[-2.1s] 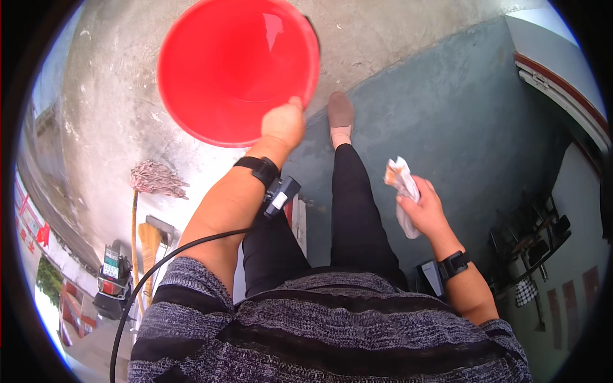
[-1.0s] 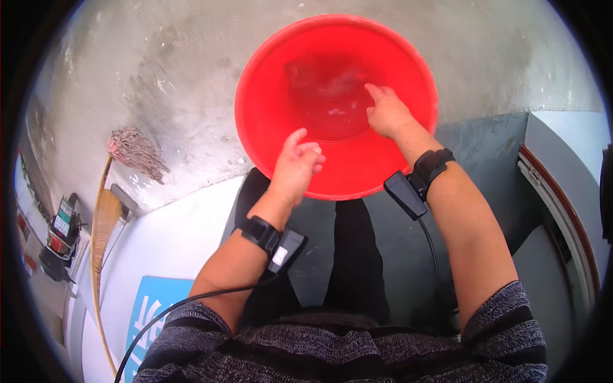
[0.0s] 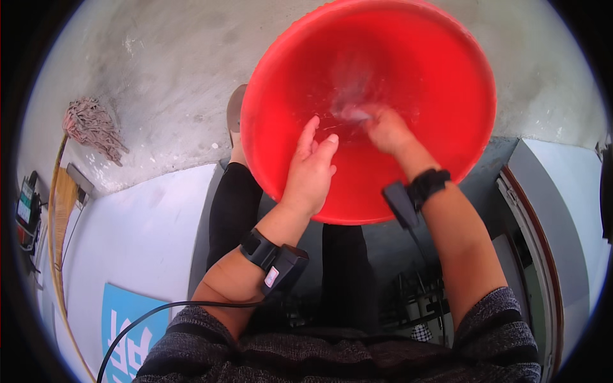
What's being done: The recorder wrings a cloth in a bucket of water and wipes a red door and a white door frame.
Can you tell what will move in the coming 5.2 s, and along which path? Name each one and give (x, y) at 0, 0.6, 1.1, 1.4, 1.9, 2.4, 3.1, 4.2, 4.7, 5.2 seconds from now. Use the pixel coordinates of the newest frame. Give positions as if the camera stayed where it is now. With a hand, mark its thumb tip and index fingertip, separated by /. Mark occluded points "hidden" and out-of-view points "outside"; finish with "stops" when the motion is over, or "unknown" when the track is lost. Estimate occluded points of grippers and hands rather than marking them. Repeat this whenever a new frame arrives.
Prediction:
white cloth: (352, 103) (340, 136) (351, 89) (336, 140) (338, 126) (347, 104) (335, 107) (409, 151) (428, 295) (457, 353)
left hand: (333, 137)/(318, 122) (328, 147)/(339, 123) (348, 152)/(334, 112) (323, 122)/(301, 117) (324, 132)/(316, 113) (327, 124)/(306, 111) (328, 136)/(309, 116) (395, 182)/(394, 151) (441, 157)/(457, 156) (530, 326)/(520, 312)
right hand: (369, 119)/(360, 111) (360, 147)/(365, 130) (381, 95)/(378, 85) (358, 180)/(351, 164) (358, 116)/(361, 108) (347, 125)/(340, 108) (359, 96)/(369, 92) (395, 172)/(375, 158) (472, 320)/(441, 327) (482, 357)/(451, 350)

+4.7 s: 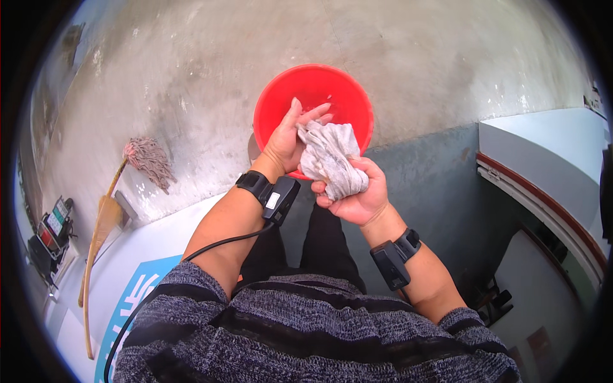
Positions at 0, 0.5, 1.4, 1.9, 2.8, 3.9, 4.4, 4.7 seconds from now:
white cloth: (331, 158) (340, 158) (362, 146) (391, 131) (368, 117) (434, 150) (482, 265) (405, 179)
left hand: (293, 97)/(329, 108) (358, 118)/(359, 123) (385, 104)/(377, 97) (406, 57)/(401, 39) (382, 97)/(380, 85) (496, 123)/(477, 88) (563, 215)/(551, 196) (457, 141)/(444, 131)
right hand: (354, 154)/(323, 147) (347, 146)/(325, 147) (352, 147)/(336, 134) (393, 163)/(383, 121) (336, 139)/(338, 120) (412, 167)/(396, 148) (510, 262)/(431, 243) (387, 182)/(359, 193)

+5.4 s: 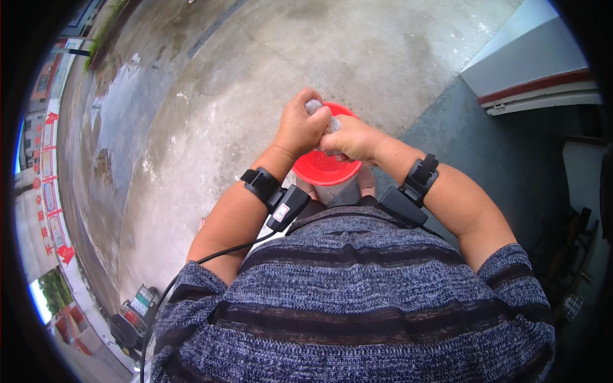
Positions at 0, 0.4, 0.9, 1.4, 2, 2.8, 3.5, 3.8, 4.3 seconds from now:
white cloth: (324, 119) (330, 134) (344, 129) (325, 121) (440, 152) (478, 239) (461, 279) (470, 274) (489, 274)
left hand: (325, 112)/(322, 107) (328, 124)/(324, 121) (348, 111)/(341, 114) (323, 105)/(320, 100) (323, 156)/(326, 147) (393, 101)/(393, 95) (440, 88)/(438, 88) (485, 104)/(484, 101) (523, 145)/(520, 140)
right hand: (318, 145)/(318, 145) (325, 159)/(330, 149) (337, 151)/(345, 143) (323, 144)/(339, 120) (449, 162)/(449, 158) (479, 249)/(476, 247) (457, 280)/(456, 288) (467, 277)/(463, 278) (489, 277)/(484, 282)

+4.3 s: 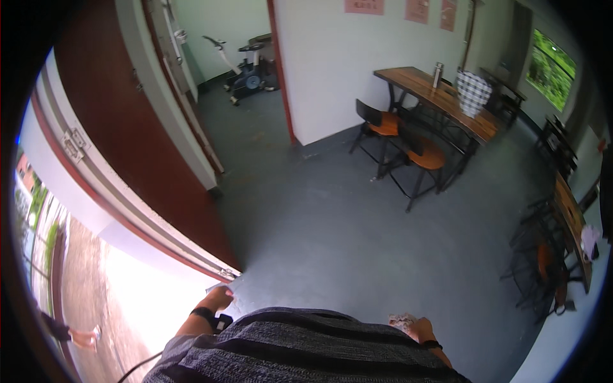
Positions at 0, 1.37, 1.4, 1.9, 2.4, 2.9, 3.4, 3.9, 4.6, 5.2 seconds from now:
white cloth: (402, 323) hidden hidden (327, 155) (291, 169) (291, 143) (271, 130) (245, 155) (224, 173) (208, 147)
left hand: (231, 299)/(231, 295) (238, 267)/(233, 276) (237, 267)/(233, 275) (284, 170)/(273, 170) (281, 163)/(281, 164) (290, 117)/(293, 122) (224, 128)/(221, 133) (231, 147)/(242, 151) (220, 166)/(219, 168) (187, 155)/(187, 155)
right hand: (403, 328)/(413, 326) (389, 238)/(398, 237) (391, 237)/(399, 236) (338, 163)/(332, 156) (311, 175)/(302, 169) (300, 170)/(291, 161) (291, 126)/(284, 130) (241, 154)/(239, 157) (216, 159)/(220, 160) (218, 134)/(215, 138)

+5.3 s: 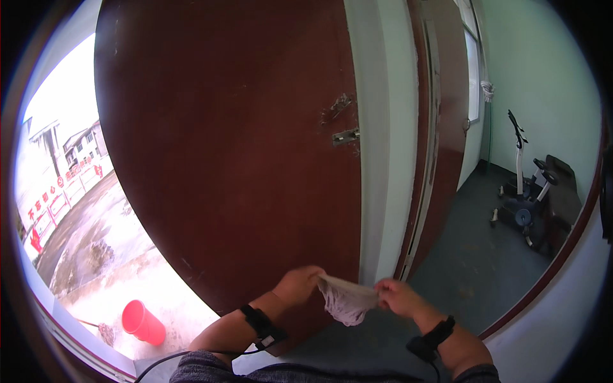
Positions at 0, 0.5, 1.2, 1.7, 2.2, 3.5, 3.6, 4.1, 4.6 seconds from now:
white cloth: (347, 299) (311, 263) (147, 155) (141, 220) (161, 241) (114, 166) (117, 159) (295, 78) (85, 94)
left hand: (319, 276)/(324, 274) (290, 238)/(310, 239) (173, 169)/(146, 144) (124, 191)/(111, 187) (170, 246)/(156, 239) (124, 167)/(104, 147) (131, 149)/(103, 139) (315, 101)/(327, 88) (91, 95)/(78, 78)
right hand: (378, 293)/(372, 291) (310, 246)/(300, 242) (344, 112)/(348, 94) (329, 114)/(325, 97) (327, 117)/(325, 97) (316, 121)/(317, 103) (314, 125)/(318, 104) (307, 128)/(313, 107) (312, 132)/(317, 111)

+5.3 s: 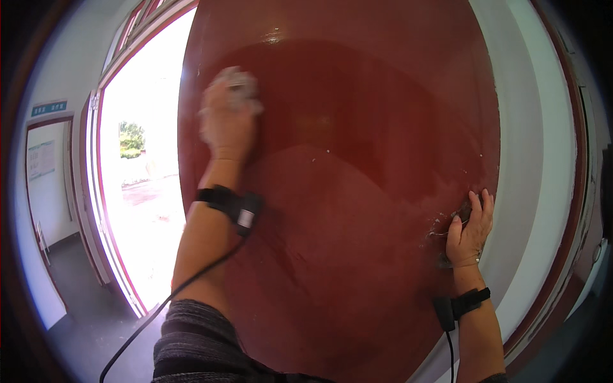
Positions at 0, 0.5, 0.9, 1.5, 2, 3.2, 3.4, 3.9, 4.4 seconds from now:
white cloth: (233, 94) (280, 27) (464, 114) (188, 57) (450, 41) (434, 199) (446, 128) (464, 186) (247, 146)
left hand: (241, 100)/(228, 81) (297, 23)/(295, 3) (469, 141)/(495, 136) (198, 53)/(182, 46) (462, 54)/(480, 46) (418, 217)/(450, 217) (441, 144)/(466, 144) (462, 205)/(483, 205) (252, 165)/(247, 135)
right hand: (459, 219)/(474, 193) (441, 221)/(458, 195) (439, 219)/(457, 194) (448, 224)/(463, 198) (438, 222)/(455, 198) (431, 236)/(465, 215) (432, 293)/(459, 265) (447, 346)/(461, 323) (459, 317)/(470, 290)

